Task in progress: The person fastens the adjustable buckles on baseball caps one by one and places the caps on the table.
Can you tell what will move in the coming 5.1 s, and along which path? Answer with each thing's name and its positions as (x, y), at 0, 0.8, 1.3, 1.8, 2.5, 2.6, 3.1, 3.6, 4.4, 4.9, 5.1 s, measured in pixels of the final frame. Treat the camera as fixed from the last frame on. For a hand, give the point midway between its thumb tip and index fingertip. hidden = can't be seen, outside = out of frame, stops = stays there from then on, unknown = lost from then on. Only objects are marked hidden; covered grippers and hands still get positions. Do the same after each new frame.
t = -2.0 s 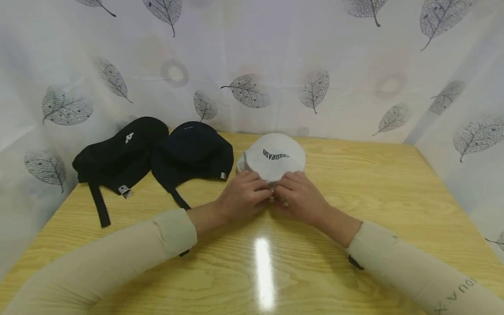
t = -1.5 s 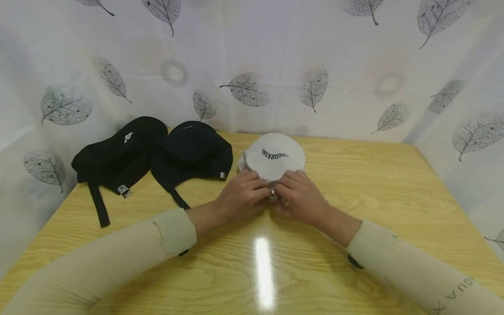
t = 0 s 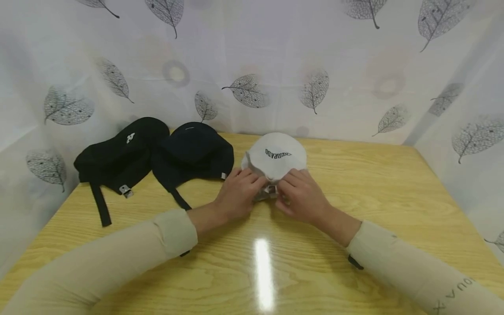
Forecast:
white baseball cap with lettering: (274, 163) (264, 165) (265, 163) (265, 163) (263, 164) (264, 164) (265, 161) (265, 161) (266, 164) (268, 167) (279, 167)
left hand: (258, 188) (262, 186) (264, 185) (261, 186) (263, 192) (265, 194) (267, 190) (264, 187) (244, 177) (214, 162) (206, 163)
right hand: (280, 195) (270, 193) (272, 190) (269, 187) (272, 189) (272, 190) (269, 193) (271, 193) (271, 186) (280, 184) (291, 183)

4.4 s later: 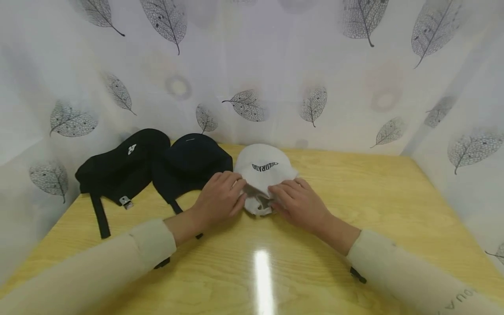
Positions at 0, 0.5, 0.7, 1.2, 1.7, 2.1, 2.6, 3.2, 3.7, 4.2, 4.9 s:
white baseball cap with lettering: (265, 176) (267, 178) (277, 178) (306, 176) (337, 179) (366, 182) (387, 184) stops
navy baseball cap: (191, 167) (191, 167) (191, 167) (191, 167) (191, 167) (191, 167) (194, 166) (196, 166) (199, 166) (208, 166) (229, 170)
left hand: (242, 188) (213, 173) (206, 173) (193, 173) (180, 168) (174, 169) (173, 173) (179, 177) (185, 180) (198, 183) (219, 189)
right hand: (270, 197) (279, 195) (290, 194) (325, 191) (364, 192) (394, 196) (415, 197) (410, 197) (396, 193) (379, 188) (342, 187)

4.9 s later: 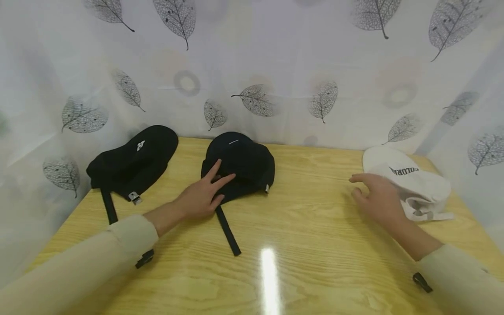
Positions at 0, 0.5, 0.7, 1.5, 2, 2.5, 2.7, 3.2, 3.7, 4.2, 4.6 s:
navy baseball cap: (238, 166) (265, 170) (269, 171) (277, 171) (276, 171) stops
left hand: (228, 185) (254, 190) (259, 190) (266, 189) (265, 192) (266, 201) (268, 210) (257, 226) (257, 227) (265, 215) (262, 212)
right hand: (354, 184) (329, 185) (320, 185) (306, 191) (304, 194) (301, 201) stops

